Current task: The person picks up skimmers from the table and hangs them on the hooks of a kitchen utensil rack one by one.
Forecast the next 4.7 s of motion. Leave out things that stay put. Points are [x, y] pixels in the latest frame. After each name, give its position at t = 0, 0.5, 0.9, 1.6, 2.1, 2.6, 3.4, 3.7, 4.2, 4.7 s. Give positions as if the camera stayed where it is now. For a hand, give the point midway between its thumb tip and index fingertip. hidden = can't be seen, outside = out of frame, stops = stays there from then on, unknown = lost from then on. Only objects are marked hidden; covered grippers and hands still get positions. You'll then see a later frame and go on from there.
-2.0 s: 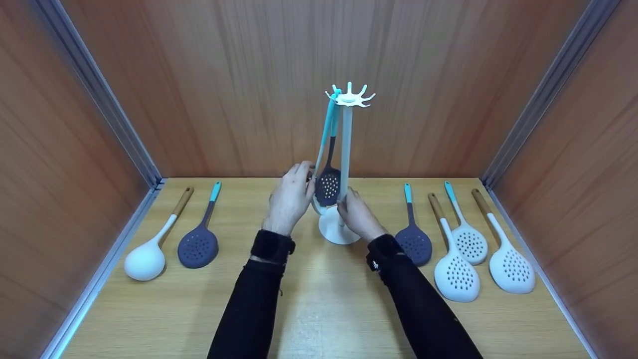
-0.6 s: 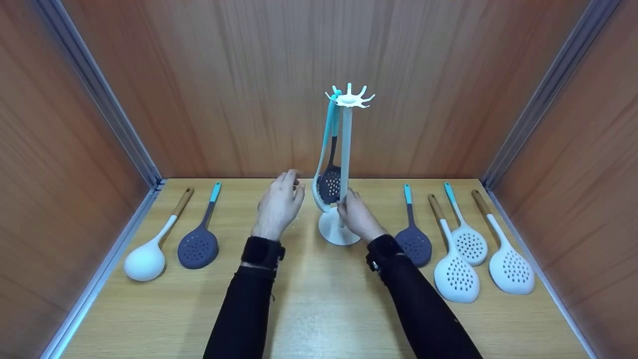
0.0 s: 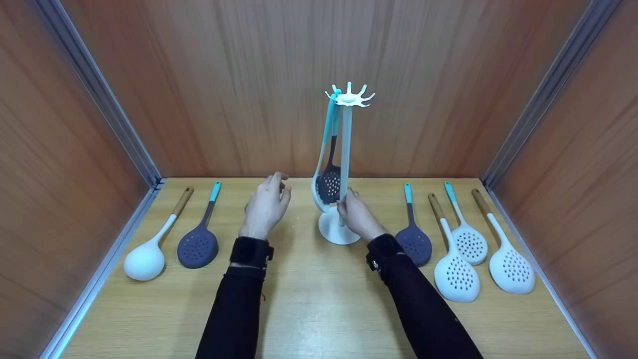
left hand: [284, 183] [265, 187] [252, 186] [235, 187] [225, 191] [211, 198] [202, 211] stops

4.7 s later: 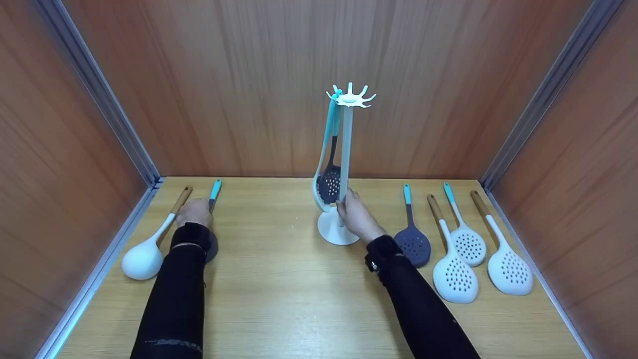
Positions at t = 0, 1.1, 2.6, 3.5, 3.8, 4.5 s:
dark skimmer with turquoise handle: [204, 224] [213, 201] [232, 182] [244, 175] [250, 171] [255, 168]
left hand: [200, 213] [207, 198] [228, 180] [241, 173] [245, 170] [254, 165]

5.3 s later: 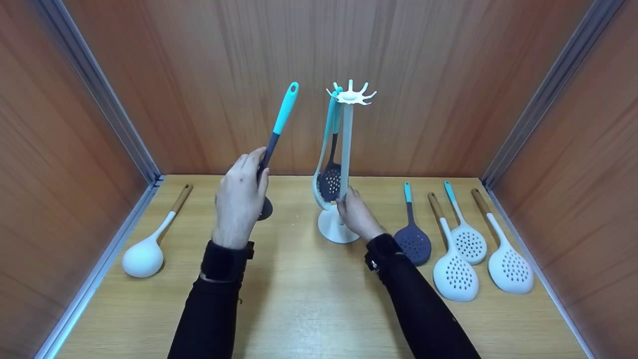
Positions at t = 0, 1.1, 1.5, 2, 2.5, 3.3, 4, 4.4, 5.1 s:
dark skimmer with turquoise handle: [266, 159] [281, 160] [288, 162] [293, 164] [297, 165] [300, 166] [301, 166] [301, 166] [306, 169]
left hand: [261, 159] [275, 164] [281, 166] [286, 167] [291, 168] [294, 168] [295, 168] [296, 167] [300, 170]

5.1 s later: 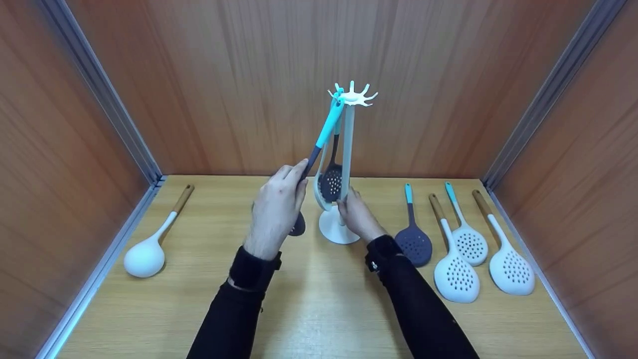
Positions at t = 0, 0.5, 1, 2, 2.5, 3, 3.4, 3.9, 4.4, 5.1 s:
dark skimmer with turquoise handle: [307, 170] [313, 169] [317, 166] [322, 164] [325, 164] [332, 165] stops
left hand: [302, 171] [306, 172] [308, 173] [313, 178] [314, 183] [308, 183] [294, 181] [280, 181] [264, 181] [244, 184]

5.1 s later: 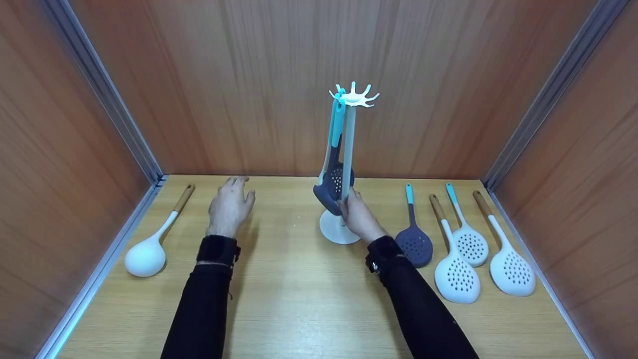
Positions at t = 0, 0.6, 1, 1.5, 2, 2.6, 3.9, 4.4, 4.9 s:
white ladle with wooden handle: [158, 234] [158, 234] [158, 234] [158, 234] [158, 234] [160, 234] [168, 232] [174, 233] [178, 234]
left hand: [245, 184] [230, 191] [219, 195] [207, 201] [194, 206] [177, 219] [178, 226] stops

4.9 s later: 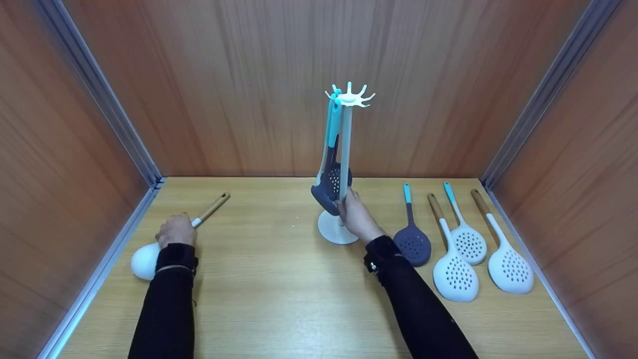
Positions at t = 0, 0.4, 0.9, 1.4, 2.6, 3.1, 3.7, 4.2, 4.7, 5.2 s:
white ladle with wooden handle: [176, 236] [180, 236] [187, 235] [193, 230] [213, 207] [227, 198] [235, 189] [244, 186] [258, 183] [274, 181]
left hand: [181, 230] [185, 231] [192, 227] [199, 220] [216, 205] [225, 198] [231, 189] [242, 185] [256, 182] [273, 180]

